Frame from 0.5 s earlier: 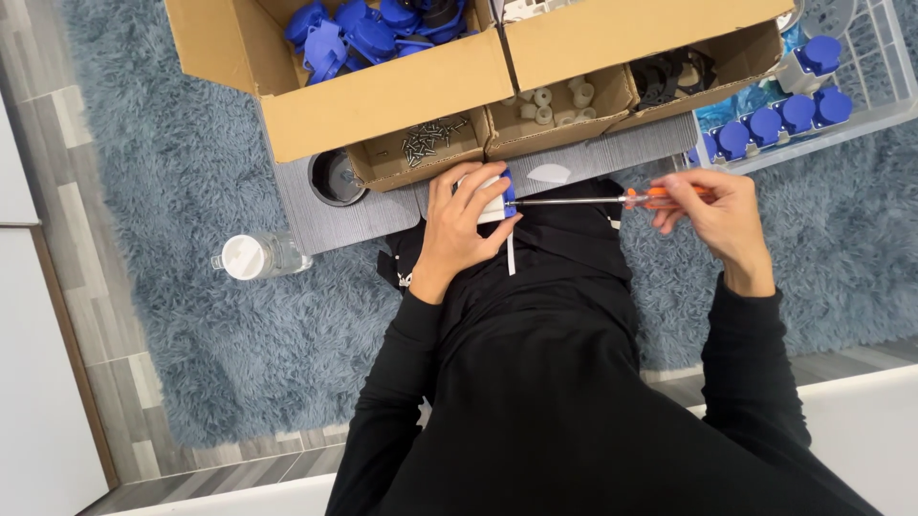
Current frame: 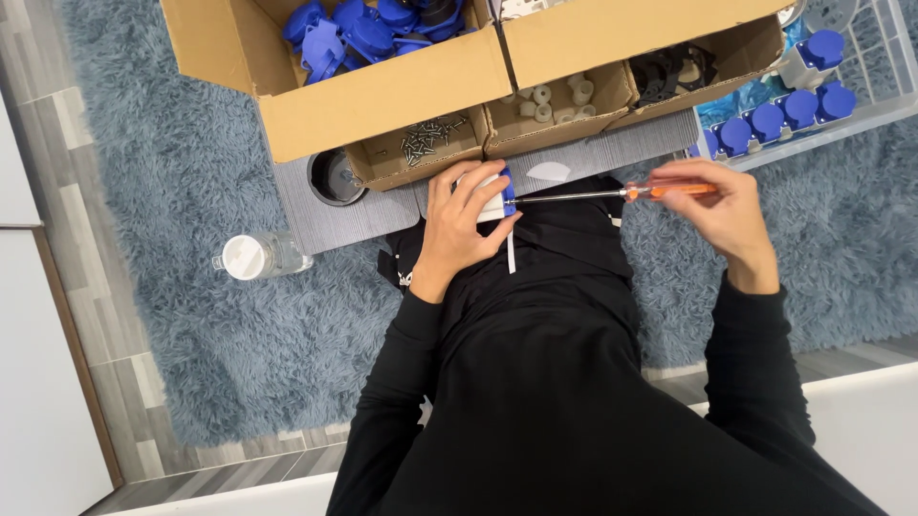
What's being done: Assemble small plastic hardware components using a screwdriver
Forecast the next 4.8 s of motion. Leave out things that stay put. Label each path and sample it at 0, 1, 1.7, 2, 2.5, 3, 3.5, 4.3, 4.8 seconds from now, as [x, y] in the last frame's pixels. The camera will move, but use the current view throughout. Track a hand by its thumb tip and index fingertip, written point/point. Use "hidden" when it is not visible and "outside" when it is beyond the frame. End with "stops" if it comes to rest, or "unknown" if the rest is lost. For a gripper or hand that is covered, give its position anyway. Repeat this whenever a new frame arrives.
orange-handled screwdriver: [633, 192] [634, 190] [644, 194] [654, 191] [658, 188] [666, 174] [658, 183] [640, 187] [633, 188]
left hand: [518, 207]/[506, 181] [517, 204]/[506, 179] [520, 206]/[521, 200] [491, 187]/[484, 189] [449, 151]/[429, 167] [519, 217]/[494, 181] [518, 212]/[493, 166] [512, 200]/[505, 185] [511, 202]/[510, 187]
right hand: [663, 190]/[658, 178] [662, 201]/[668, 183] [677, 205]/[690, 194] [688, 205]/[700, 195] [691, 202]/[703, 192] [715, 176]/[714, 164] [712, 174]/[707, 166] [688, 180]/[685, 170] [676, 179]/[673, 170]

